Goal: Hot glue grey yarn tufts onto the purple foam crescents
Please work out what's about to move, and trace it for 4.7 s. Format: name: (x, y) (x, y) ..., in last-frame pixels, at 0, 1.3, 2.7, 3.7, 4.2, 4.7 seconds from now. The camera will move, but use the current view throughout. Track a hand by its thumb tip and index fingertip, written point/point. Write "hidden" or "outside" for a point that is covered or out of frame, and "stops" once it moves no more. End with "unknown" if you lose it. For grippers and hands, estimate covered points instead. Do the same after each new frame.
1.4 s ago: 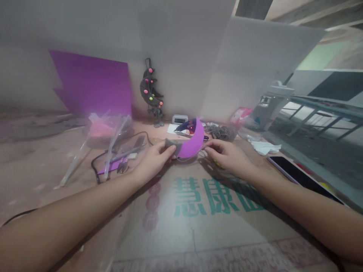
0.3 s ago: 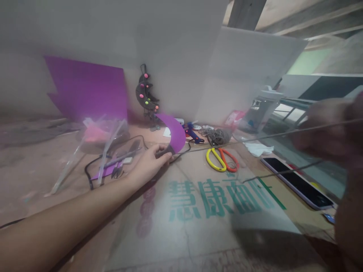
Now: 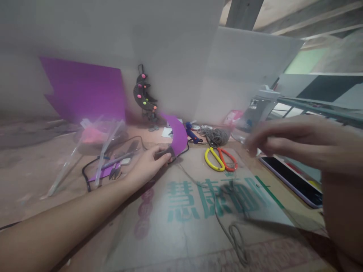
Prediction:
purple foam crescent: (179, 137) (185, 141) (178, 140) stops
blue hot glue gun: (191, 132) hidden (201, 158) stops
left hand: (172, 155)/(172, 155) (173, 155)/(172, 157) (165, 149)/(163, 156) stops

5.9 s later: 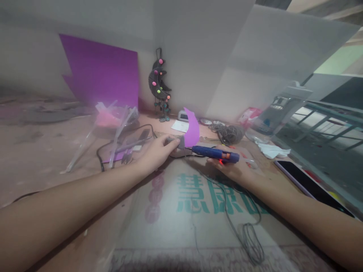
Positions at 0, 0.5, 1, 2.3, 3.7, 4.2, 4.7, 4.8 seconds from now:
right hand: (207, 159)/(213, 160) (207, 160)/(214, 161) (208, 158)/(216, 161) (211, 155)/(211, 152) (210, 155)/(211, 153) (210, 155)/(213, 155) (210, 156)/(215, 157) (210, 156)/(215, 157)

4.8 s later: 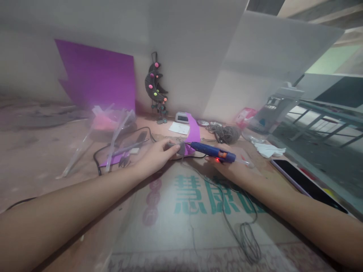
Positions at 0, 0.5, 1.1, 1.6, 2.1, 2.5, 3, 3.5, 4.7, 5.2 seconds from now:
blue hot glue gun: (213, 152) (212, 152) (213, 152) (213, 154) (213, 155) (212, 154) (212, 155) (211, 156) (210, 158) (211, 159)
right hand: (206, 157)/(212, 158) (206, 157)/(210, 158) (208, 158)/(205, 150) (207, 159)/(206, 154) (207, 159)/(207, 155) (206, 159)/(207, 155) (206, 160)/(206, 155) (206, 162)/(206, 157) (204, 164)/(207, 161) (205, 165)/(206, 160)

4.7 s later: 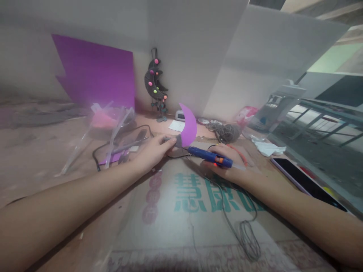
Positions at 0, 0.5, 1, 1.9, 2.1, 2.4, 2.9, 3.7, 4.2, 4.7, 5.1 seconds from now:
purple foam crescent: (189, 131) (191, 133) (193, 136) (202, 145) (195, 136) (190, 130) (194, 140) (202, 160) (203, 165) (207, 166) (204, 167)
blue hot glue gun: (210, 156) (211, 157) (231, 140) (194, 124) (190, 122) stops
long grey yarn strand: (227, 219) (227, 219) (227, 219) (227, 219) (227, 219) (227, 219) (181, 174) (232, 171) (234, 172) (236, 185) (235, 187)
right hand: (204, 162)/(207, 160) (205, 164)/(206, 159) (219, 145)/(217, 142) unknown

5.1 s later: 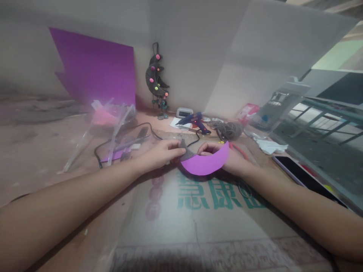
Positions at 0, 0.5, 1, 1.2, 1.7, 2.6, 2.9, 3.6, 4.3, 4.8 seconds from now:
purple foam crescent: (206, 165) (208, 166) (203, 139) (205, 140) (202, 142) (205, 141) (206, 140) (205, 141) (203, 143) (202, 142)
left hand: (187, 151)/(180, 157) (188, 153)/(180, 158) (186, 145)/(182, 149) (188, 148)/(186, 146) (188, 152)/(186, 154) (178, 137)/(180, 142) (188, 148)/(186, 148) (191, 156)/(188, 157) (192, 160)/(189, 162) (193, 160)/(189, 164)
right hand: (198, 154)/(200, 156) (198, 152)/(200, 155) (211, 139)/(209, 150) (206, 143)/(209, 155) (205, 149)/(209, 160) (209, 142)/(211, 154) (210, 142)/(210, 152) (199, 154)/(202, 164) (198, 157)/(200, 166) (198, 157)/(201, 166)

